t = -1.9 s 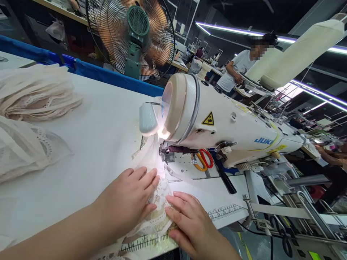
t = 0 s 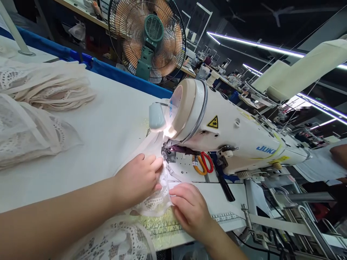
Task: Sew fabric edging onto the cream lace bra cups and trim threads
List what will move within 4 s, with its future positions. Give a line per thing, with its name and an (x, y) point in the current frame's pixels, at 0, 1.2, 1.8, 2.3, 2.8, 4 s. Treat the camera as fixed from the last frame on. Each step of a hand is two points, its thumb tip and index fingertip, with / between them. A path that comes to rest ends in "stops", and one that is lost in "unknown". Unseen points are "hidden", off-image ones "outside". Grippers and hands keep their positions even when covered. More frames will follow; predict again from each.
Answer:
cream lace bra: (141, 213) (133, 194) (132, 186) (133, 185) (130, 181) (135, 187)
left hand: (159, 187)/(151, 182) (148, 169)/(158, 168) (147, 171)/(166, 172) (152, 173)/(160, 176) (151, 160)/(160, 161) (140, 159)/(149, 159)
right hand: (177, 204)/(169, 205) (167, 182)/(163, 187) (163, 175)/(161, 179) (167, 177)/(161, 172) (168, 178)/(164, 179) (148, 194)/(151, 209)

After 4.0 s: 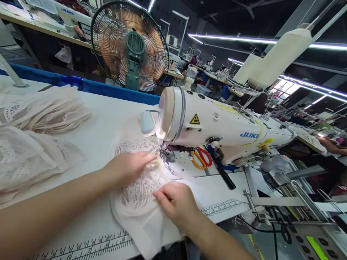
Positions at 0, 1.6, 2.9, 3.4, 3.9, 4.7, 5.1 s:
cream lace bra: (140, 189) (150, 180) (152, 176) (153, 174) (153, 175) (153, 160) (150, 154)
left hand: (141, 164)/(150, 163) (146, 183)/(148, 161) unknown
right hand: (153, 193)/(157, 207) (175, 193)/(166, 185) (165, 182)/(162, 172) (167, 184)/(164, 178) (168, 185)/(163, 175) (182, 195)/(170, 192) (179, 191)/(170, 188)

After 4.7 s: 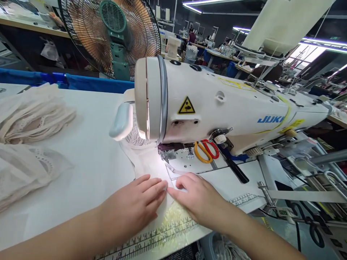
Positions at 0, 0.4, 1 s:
cream lace bra: (147, 160) (145, 153) (138, 145)
left hand: (162, 209)/(168, 196) (149, 188)/(163, 184) (150, 173)/(159, 173)
right hand: (185, 197)/(171, 194) (182, 192)/(172, 189) (180, 193)/(162, 167)

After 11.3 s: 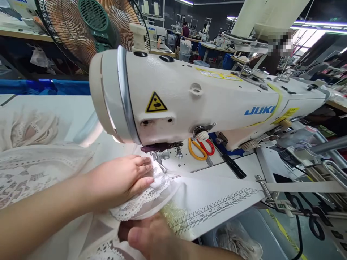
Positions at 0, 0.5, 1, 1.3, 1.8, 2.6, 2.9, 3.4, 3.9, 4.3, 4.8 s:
cream lace bra: (133, 206) (133, 202) (123, 226) (124, 225) (118, 231) (116, 214) (111, 205) (108, 195) (110, 190) (110, 200) (125, 202)
left hand: (152, 176)/(153, 171) (151, 175)/(146, 167) (146, 193)/(154, 188) (144, 210)/(156, 201) (141, 223)/(148, 217) (143, 185)/(153, 190) (141, 175)/(150, 182) (141, 161)/(149, 165) (135, 164)/(129, 172) (134, 166)/(124, 173) (124, 178)/(135, 178)
right hand: (119, 241)/(94, 215) (125, 230)/(103, 188) (140, 244)/(133, 243) (174, 187)/(153, 177) (171, 197)/(168, 204) (157, 202)/(157, 184) (153, 202)/(155, 171) (151, 200)/(155, 168) (153, 200)/(155, 170) outside/(118, 211) (141, 217)/(141, 221)

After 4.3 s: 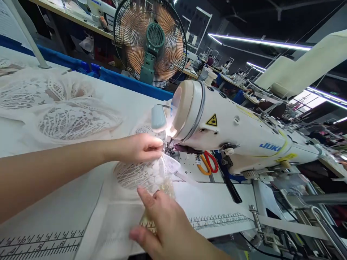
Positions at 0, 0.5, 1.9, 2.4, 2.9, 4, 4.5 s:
cream lace bra: (136, 177) (140, 185) (141, 183) (142, 181) (148, 177) (150, 174) (153, 172)
left hand: (160, 156)/(151, 159) (143, 165)/(150, 168) (149, 163)/(156, 160) unknown
right hand: (130, 233)/(136, 189) (154, 201)/(150, 206) (155, 202)/(160, 178) (157, 195)/(162, 173) (166, 188)/(166, 169) (173, 193)/(165, 161) (180, 198)/(169, 171)

